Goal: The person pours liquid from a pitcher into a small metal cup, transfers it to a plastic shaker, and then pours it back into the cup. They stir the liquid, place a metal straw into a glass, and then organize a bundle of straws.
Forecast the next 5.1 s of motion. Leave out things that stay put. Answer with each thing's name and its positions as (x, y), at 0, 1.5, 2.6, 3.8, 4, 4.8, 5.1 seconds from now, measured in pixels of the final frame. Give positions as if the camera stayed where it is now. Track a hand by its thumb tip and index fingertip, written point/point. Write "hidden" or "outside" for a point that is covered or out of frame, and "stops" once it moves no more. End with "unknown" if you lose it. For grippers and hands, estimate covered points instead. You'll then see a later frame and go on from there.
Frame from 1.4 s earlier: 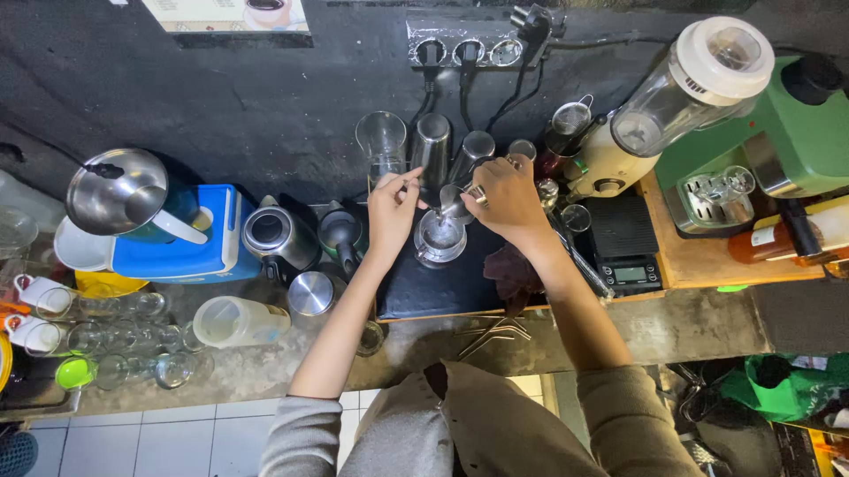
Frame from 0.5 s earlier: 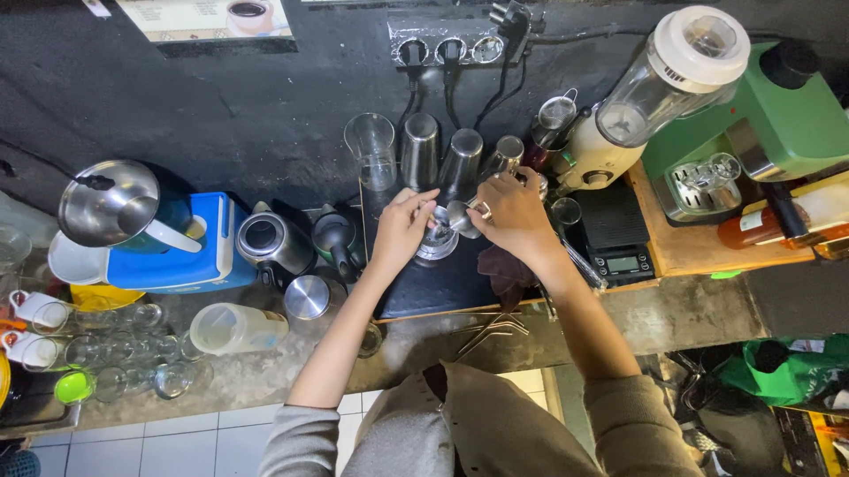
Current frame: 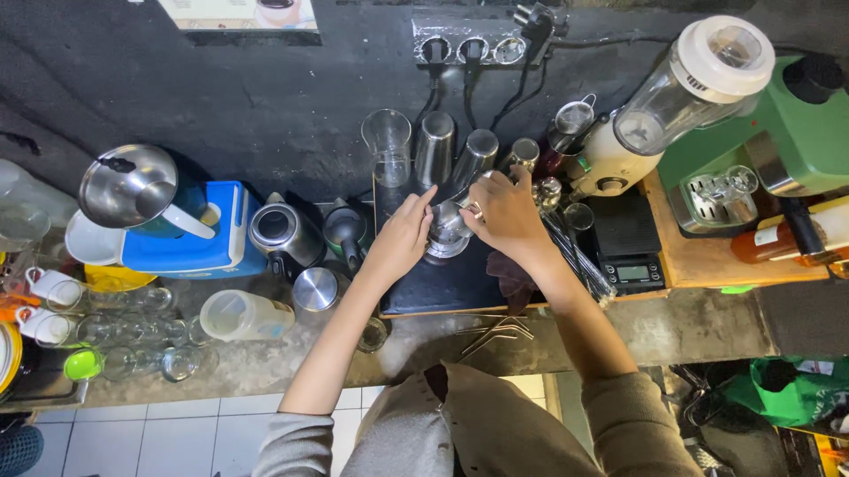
small steel pitcher: (464, 209) (483, 187) (486, 231) (434, 228) stops
tall translucent plastic shaker: (245, 317) (245, 317) (245, 317) (245, 317) (250, 315) (264, 304) (304, 305)
left hand: (430, 216)/(434, 187) (419, 225)/(422, 188) (423, 240)/(428, 219) (228, 325)/(217, 316) (208, 346)/(194, 339) (234, 340)/(185, 329) (288, 345)/(243, 316)
right hand: (464, 210)/(475, 202) (471, 215)/(483, 208) (505, 230)/(507, 239) (261, 314)/(249, 279) (253, 332)/(233, 289) (246, 338)/(233, 299) (269, 343)/(264, 292)

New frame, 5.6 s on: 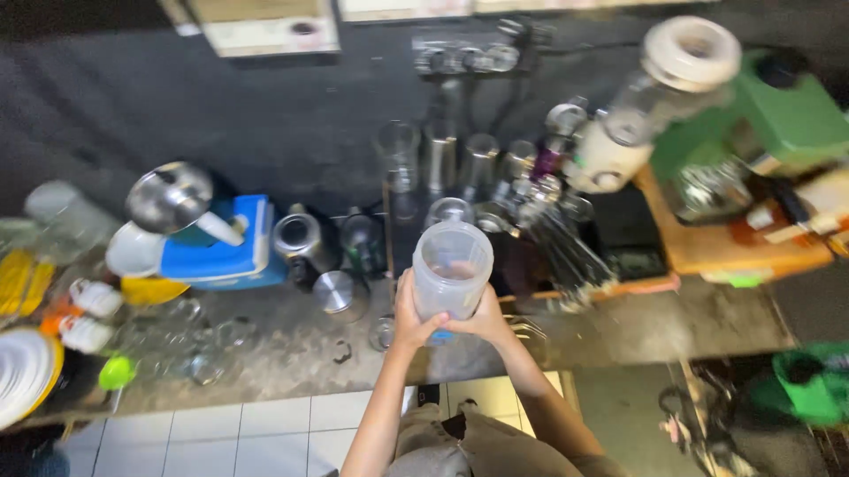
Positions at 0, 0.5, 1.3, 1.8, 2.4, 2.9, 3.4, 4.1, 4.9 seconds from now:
small steel pitcher: (492, 220) (492, 220) (571, 249) (572, 277) (556, 274) (552, 273) stops
tall translucent plastic shaker: (451, 278) (586, 324) (618, 341) (623, 307) (641, 300) (646, 296) (650, 293) stops
left hand: (449, 314)/(418, 265) (538, 251)/(513, 231) (544, 256)/(542, 267) (530, 291)/(524, 298) (520, 294)/(519, 298) (518, 295)/(516, 298) stops
right hand: (442, 323)/(454, 264) (582, 352)/(618, 321) (619, 367)/(666, 339) (636, 348)/(682, 296) (642, 331)/(671, 270) (647, 326)/(661, 259) stops

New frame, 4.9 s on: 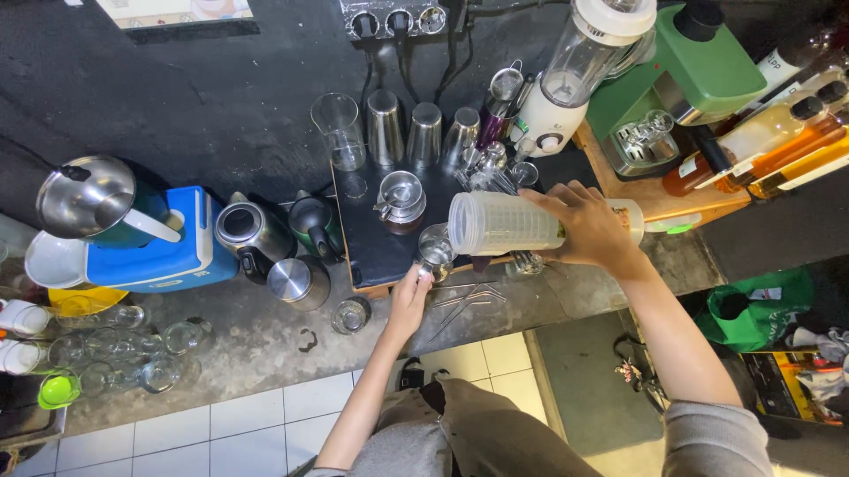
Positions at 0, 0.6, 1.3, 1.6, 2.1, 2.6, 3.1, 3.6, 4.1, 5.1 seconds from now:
small steel pitcher: (436, 248) (438, 249) (439, 249) (441, 250) (441, 249) (444, 248) (444, 247) (447, 246) (450, 238) (457, 194)
tall translucent plastic shaker: (544, 224) (546, 224) (546, 223) (549, 223) (552, 222) (556, 222) (557, 222) (557, 223) (544, 220) (528, 244)
left hand: (426, 274)/(429, 278) (428, 275)/(430, 280) (428, 276)/(430, 279) (429, 276)/(432, 281) (429, 275)/(432, 279) (431, 275)/(433, 279) (433, 274)/(436, 278) (435, 272)/(437, 279) (437, 263)/(439, 271) (444, 218)/(452, 225)
right hand: (537, 253)/(522, 191) (539, 254)/(525, 192) (540, 254)/(527, 192) (543, 255)/(529, 191) (547, 256)/(531, 190) (554, 255)/(537, 190) (555, 254)/(538, 190) (553, 256)/(538, 189) (543, 248)/(540, 184) (527, 262)/(567, 219)

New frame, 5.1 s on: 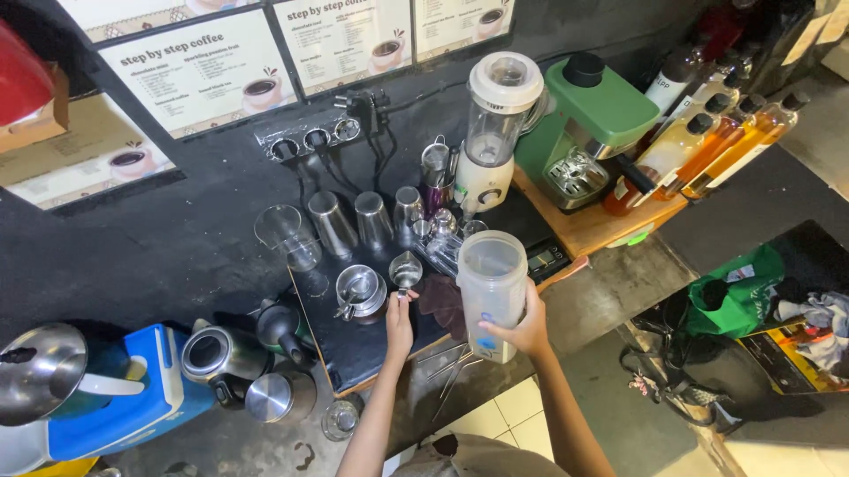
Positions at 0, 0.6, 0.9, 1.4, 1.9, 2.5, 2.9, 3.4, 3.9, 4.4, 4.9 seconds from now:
tall translucent plastic shaker: (494, 294) (454, 304) (388, 329) (294, 392) (260, 431) (249, 457) (223, 464) stops
left hand: (402, 295)/(413, 298) (392, 322)/(392, 310) (334, 365)/(340, 352) (227, 460)/(229, 435) outside outside (208, 460)/(189, 461) (348, 349)/(327, 333) (370, 316)/(355, 300) (355, 301)/(351, 297) (334, 296)/(336, 292)
right hand: (483, 323)/(508, 273) (445, 342)/(461, 285) (374, 378)/(375, 313) (267, 453)/(243, 393) (234, 463)/(203, 434) outside/(188, 452) (248, 437)/(228, 407) (397, 331)/(402, 319) (408, 308)/(409, 298) (420, 285)/(424, 295) (421, 272)/(432, 282)

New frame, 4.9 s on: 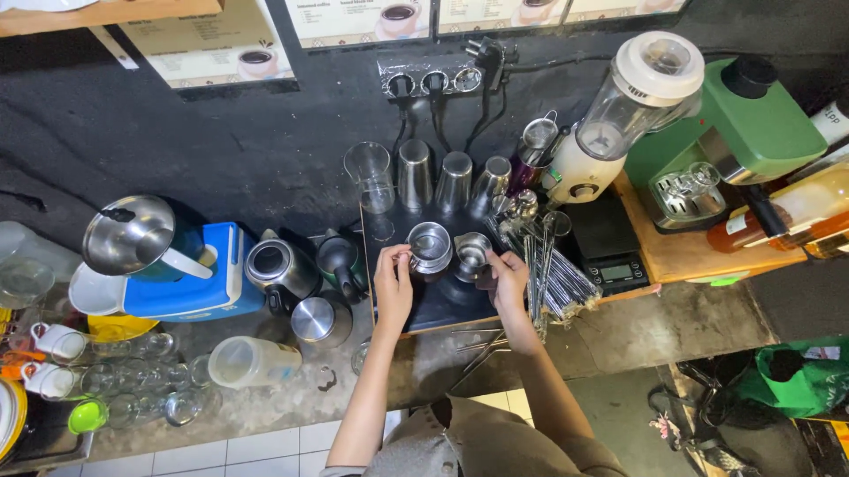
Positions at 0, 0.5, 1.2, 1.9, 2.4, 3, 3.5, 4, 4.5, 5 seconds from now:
small steel pitcher: (472, 253) (476, 245) (464, 228) (457, 214) (452, 206) (462, 203) (475, 212) (470, 220) (454, 217) (445, 208)
small metal spoon: (418, 254) (418, 249) (415, 247) (413, 241) (412, 239) (418, 237) (428, 239) (427, 243) (417, 241) (412, 235)
left hand: (404, 253)/(407, 249) (399, 255)/(403, 252) (397, 254)/(401, 249) (397, 247)/(399, 243) (399, 243)/(399, 238) (407, 237)/(409, 232) (420, 244)/(421, 239) (414, 251)/(415, 246) (405, 252)/(406, 243) (399, 245)/(399, 236)
right hand: (490, 251)/(499, 266) (486, 225)/(502, 237) (467, 209)/(493, 218) (457, 198)/(483, 205) (453, 192)/(479, 199) (463, 187)/(489, 192) (474, 196)/(502, 201) (467, 204)/(494, 208) (453, 201)/(479, 204) (445, 194)/(469, 196)

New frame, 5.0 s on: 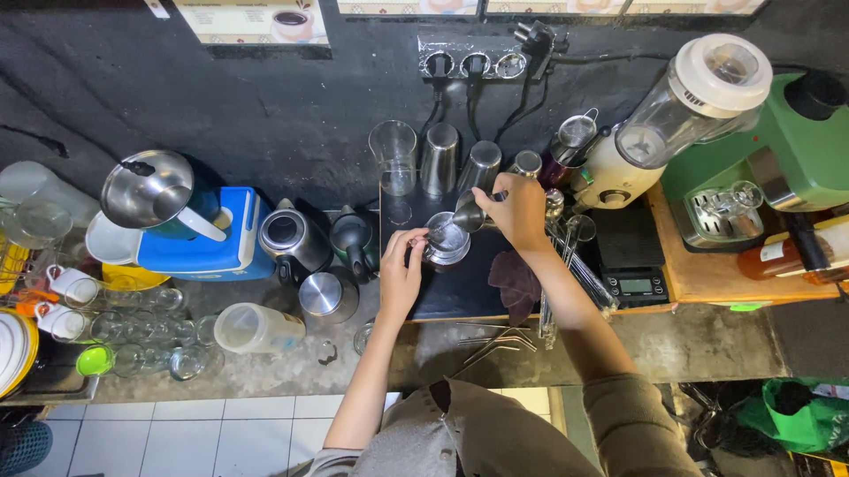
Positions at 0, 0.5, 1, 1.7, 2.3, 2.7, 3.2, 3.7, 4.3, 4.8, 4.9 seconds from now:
small steel pitcher: (478, 211) (486, 208) (498, 216) (488, 226) (474, 219) (477, 214) (486, 216) (490, 223) (492, 237) stops
small metal spoon: (436, 232) (443, 233) (451, 236) (449, 239) (440, 236) (441, 233) (448, 236) (446, 239) (446, 248) stops
left hand: (422, 241)/(423, 232) (429, 236)/(432, 228) (441, 240)/(444, 229) (435, 246)/(438, 236) (428, 245)/(430, 233) (429, 241)/(431, 230) (436, 242)/(438, 231) (435, 246)/(437, 235) (435, 255)/(436, 246) (442, 256)/(442, 246) (446, 256)/(447, 244)
right hand: (475, 192)/(501, 197) (484, 190)/(510, 197) (494, 200)/(518, 205) (482, 209)/(506, 215) (468, 205)/(495, 211) (471, 199)/(496, 207) (482, 202)/(507, 210) (487, 207)/(511, 216) (515, 229)/(518, 240) (506, 232)/(514, 232) (485, 248)/(495, 248)

